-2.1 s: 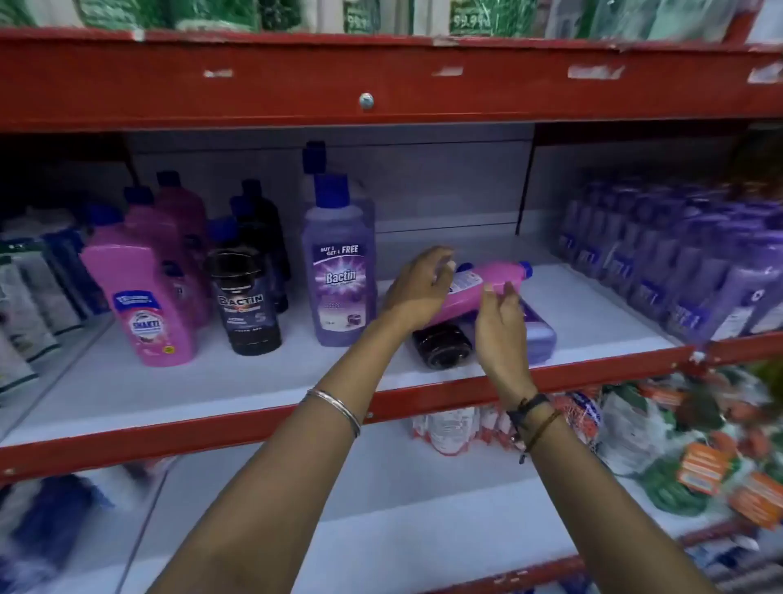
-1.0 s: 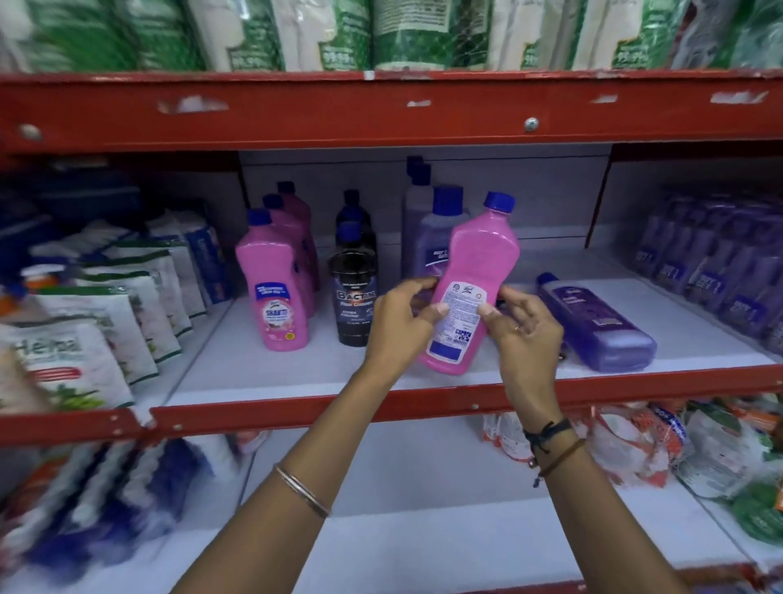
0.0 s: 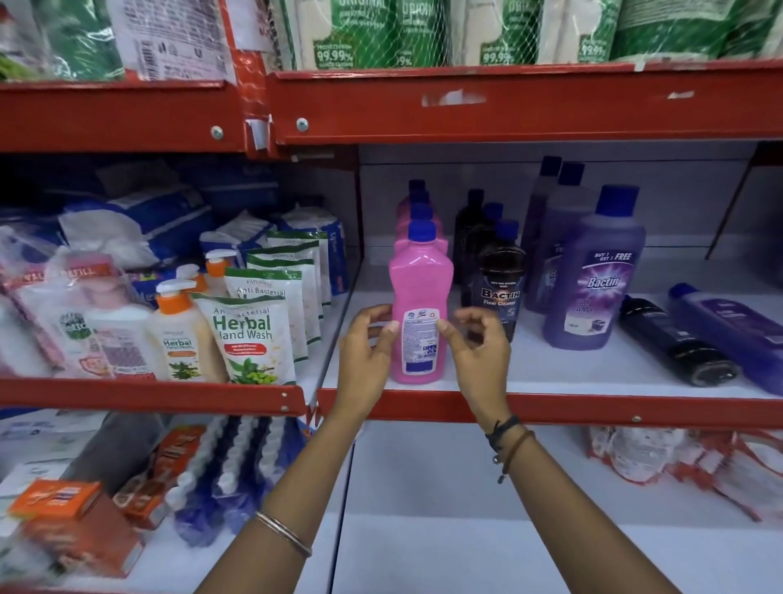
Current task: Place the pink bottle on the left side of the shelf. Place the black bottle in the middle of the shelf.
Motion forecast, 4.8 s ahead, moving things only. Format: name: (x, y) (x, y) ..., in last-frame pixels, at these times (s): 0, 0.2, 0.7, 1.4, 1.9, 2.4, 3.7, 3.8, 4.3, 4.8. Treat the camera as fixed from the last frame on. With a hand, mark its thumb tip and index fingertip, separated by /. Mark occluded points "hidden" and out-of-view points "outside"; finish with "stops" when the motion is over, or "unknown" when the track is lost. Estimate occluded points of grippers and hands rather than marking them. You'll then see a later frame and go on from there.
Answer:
black floor cleaner bottle: (673, 340) (673, 340) (673, 340) (673, 340) (673, 340) (682, 341) (513, 317) stops
left hand: (395, 321)/(393, 306) (386, 326)/(392, 314) (412, 332)/(403, 301) (451, 325)/(438, 296) (657, 335)/(644, 319) (681, 345)/(647, 322) (498, 346)/(493, 314) (491, 348)/(495, 318) (496, 362)/(487, 314) (558, 349)/(539, 309)
right hand: (441, 321)/(453, 314) (441, 325)/(441, 324) (425, 336)/(432, 309) (512, 330)/(501, 309) (696, 320)/(688, 309) (694, 337)/(695, 339) (525, 342)/(538, 313) (532, 342)/(535, 315) (532, 334)/(531, 311) (578, 331)/(574, 312)

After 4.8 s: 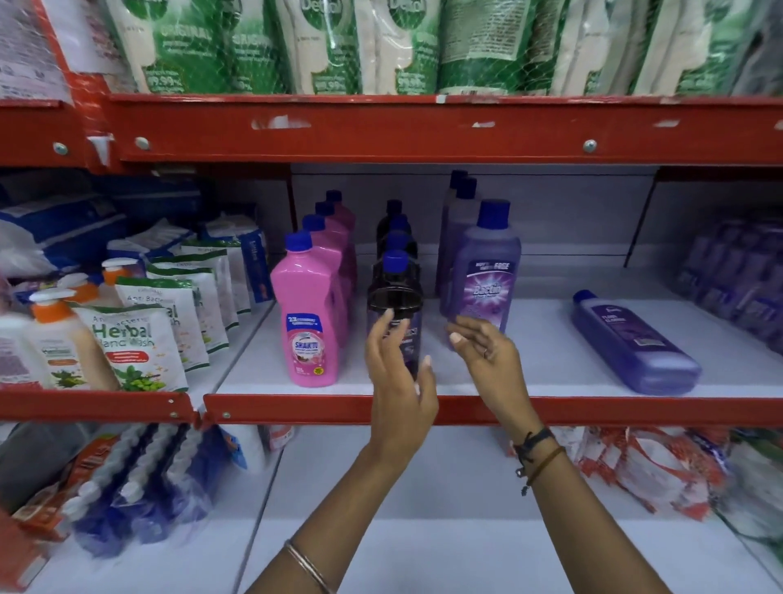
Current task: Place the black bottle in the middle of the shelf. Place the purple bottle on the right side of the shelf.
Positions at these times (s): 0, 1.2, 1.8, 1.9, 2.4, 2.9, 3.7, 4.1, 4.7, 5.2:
black floor cleaner bottle: (395, 315) (395, 315) (395, 315) (395, 315) (395, 315) (395, 315) (395, 315) (395, 315) (397, 324) (400, 334)
purple floor cleaner bottle: (634, 342) (629, 321) (542, 297) (526, 302) (498, 309) (501, 309) (508, 312) stops
left hand: (421, 354)/(403, 316) (637, 334)/(598, 305) (537, 326)/(516, 289) (516, 331)/(497, 291) (493, 340)/(475, 309) (508, 347)/(470, 304) (506, 341)/(478, 300) (493, 351)/(472, 314) (374, 332)/(372, 295) (361, 355)/(372, 311)
right hand: (452, 337)/(453, 318) (654, 334)/(655, 328) (563, 338)/(581, 305) (539, 345)/(560, 311) (521, 344)/(529, 330) (522, 335)/(518, 321) (567, 327)/(536, 318) (580, 340)/(550, 325) (425, 327)/(417, 303) (436, 349)/(429, 324)

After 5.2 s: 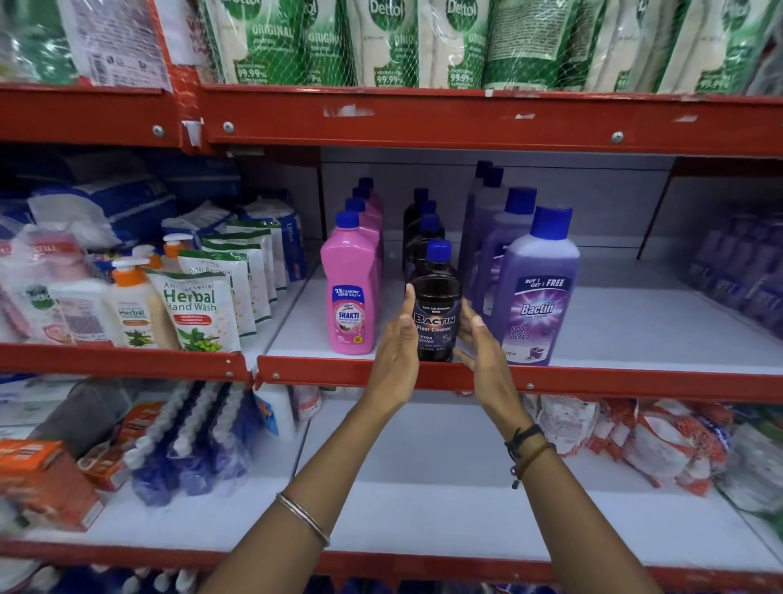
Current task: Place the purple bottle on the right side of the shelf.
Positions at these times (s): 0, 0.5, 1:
left hand: (412, 315)/(413, 281) (304, 284)/(321, 266) (304, 303)/(325, 285)
right hand: (472, 315)/(460, 297) (364, 304)/(374, 286) (371, 308)/(365, 286)

